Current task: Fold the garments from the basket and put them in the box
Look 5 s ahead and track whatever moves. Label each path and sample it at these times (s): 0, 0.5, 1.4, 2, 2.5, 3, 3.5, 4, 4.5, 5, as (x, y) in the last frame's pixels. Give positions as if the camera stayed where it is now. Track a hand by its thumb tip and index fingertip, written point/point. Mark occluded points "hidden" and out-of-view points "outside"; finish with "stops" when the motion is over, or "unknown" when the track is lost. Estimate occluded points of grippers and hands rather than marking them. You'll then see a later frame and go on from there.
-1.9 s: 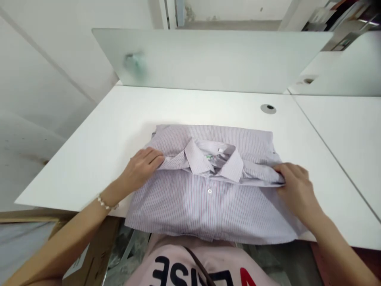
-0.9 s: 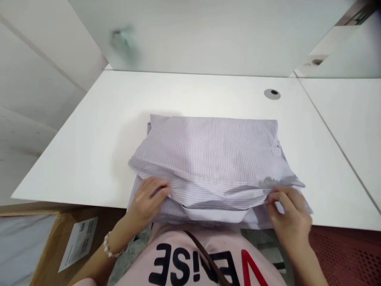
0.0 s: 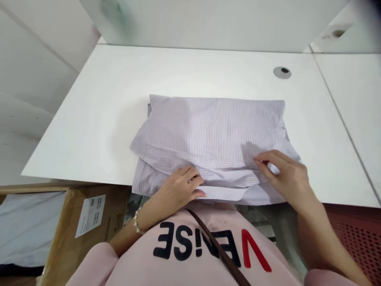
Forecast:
lavender striped shirt: (215, 149) (218, 151) (215, 149) (220, 151) (219, 150) (210, 154) (216, 156) (212, 158) (214, 158) (225, 144)
left hand: (204, 193)/(200, 186) (205, 188)/(198, 191) (164, 155)/(164, 141) (160, 113)/(163, 115) (145, 93)/(145, 96) (149, 104)/(145, 101) (152, 125)/(145, 116) (147, 134)/(140, 128) (156, 145)/(141, 133) (166, 128)/(154, 115)
right hand: (259, 161)/(253, 160) (251, 112)/(251, 110) (257, 152)/(257, 133) (229, 166)/(224, 147) (228, 166)/(223, 148) (269, 155)/(266, 142) (311, 156)/(310, 161) (295, 158)/(295, 156) (286, 164)/(285, 160) (296, 142)/(294, 138)

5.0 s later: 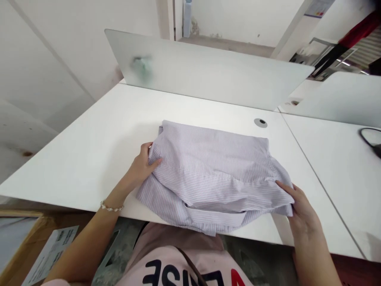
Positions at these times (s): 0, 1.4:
lavender striped shirt: (214, 178) (182, 172)
left hand: (163, 158)/(153, 144) (150, 165)/(145, 154)
right hand: (273, 182)/(272, 178) (169, 204)/(161, 186)

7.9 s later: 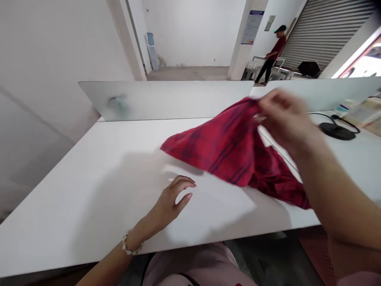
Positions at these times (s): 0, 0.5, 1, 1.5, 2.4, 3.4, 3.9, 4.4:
red plaid shirt: hidden (212, 156) (212, 168) (213, 168) (199, 176) (213, 145) (202, 162) (196, 171)
left hand: (190, 193)/(195, 189) (179, 183)/(182, 166) (147, 160)/(151, 157) (225, 209)/(229, 193) (135, 163)/(129, 150) (137, 109)/(142, 111) unknown

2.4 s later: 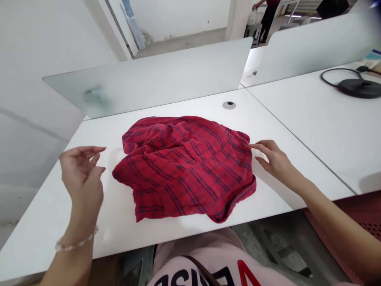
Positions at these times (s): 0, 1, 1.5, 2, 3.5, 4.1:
red plaid shirt: (189, 167) (192, 132) (191, 151) (190, 160) (196, 178) (198, 176)
left hand: (112, 163)/(100, 150) (72, 101)/(91, 102) unknown
right hand: (258, 156)/(249, 148) (294, 40)/(284, 52) unknown

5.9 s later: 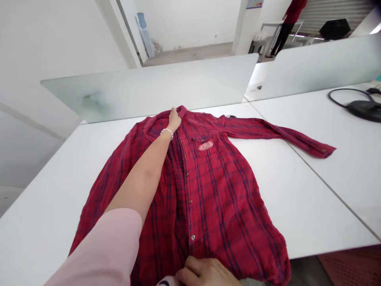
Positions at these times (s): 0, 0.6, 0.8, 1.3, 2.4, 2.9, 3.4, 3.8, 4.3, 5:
red plaid shirt: (188, 195) (183, 194) (179, 194) (179, 191) (184, 184) (184, 184) (185, 184) (184, 182) (187, 185) (185, 186)
left hand: (181, 114)/(179, 109) (191, 136)/(192, 129) (190, 134)/(192, 128) (189, 134)/(191, 128) (148, 126)/(145, 122) (153, 113)/(153, 113) (165, 117)/(166, 112) (169, 123)/(171, 115) (170, 125)/(173, 120) (170, 132)/(172, 125)

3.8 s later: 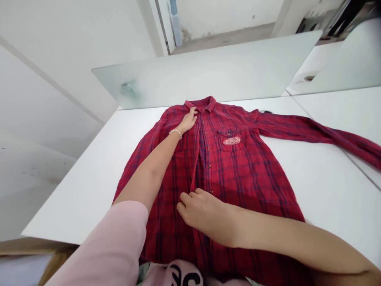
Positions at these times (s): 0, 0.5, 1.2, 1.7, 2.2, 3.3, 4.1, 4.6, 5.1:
red plaid shirt: (207, 176) (208, 180) (208, 180) (206, 175) (206, 177) (205, 178) (205, 185) hidden hidden
left hand: (195, 116)/(198, 108) (196, 118)/(200, 113) (196, 125)/(198, 118) (195, 129)/(198, 124) (194, 129)/(195, 122) (195, 130)/(196, 122) (213, 133)/(211, 126) stops
right hand: (187, 210)/(185, 210) (204, 217)/(206, 220) (226, 271)/(209, 271) outside/(197, 284) (158, 247)/(157, 246) (188, 236)/(187, 216) (265, 178)/(259, 168) unknown

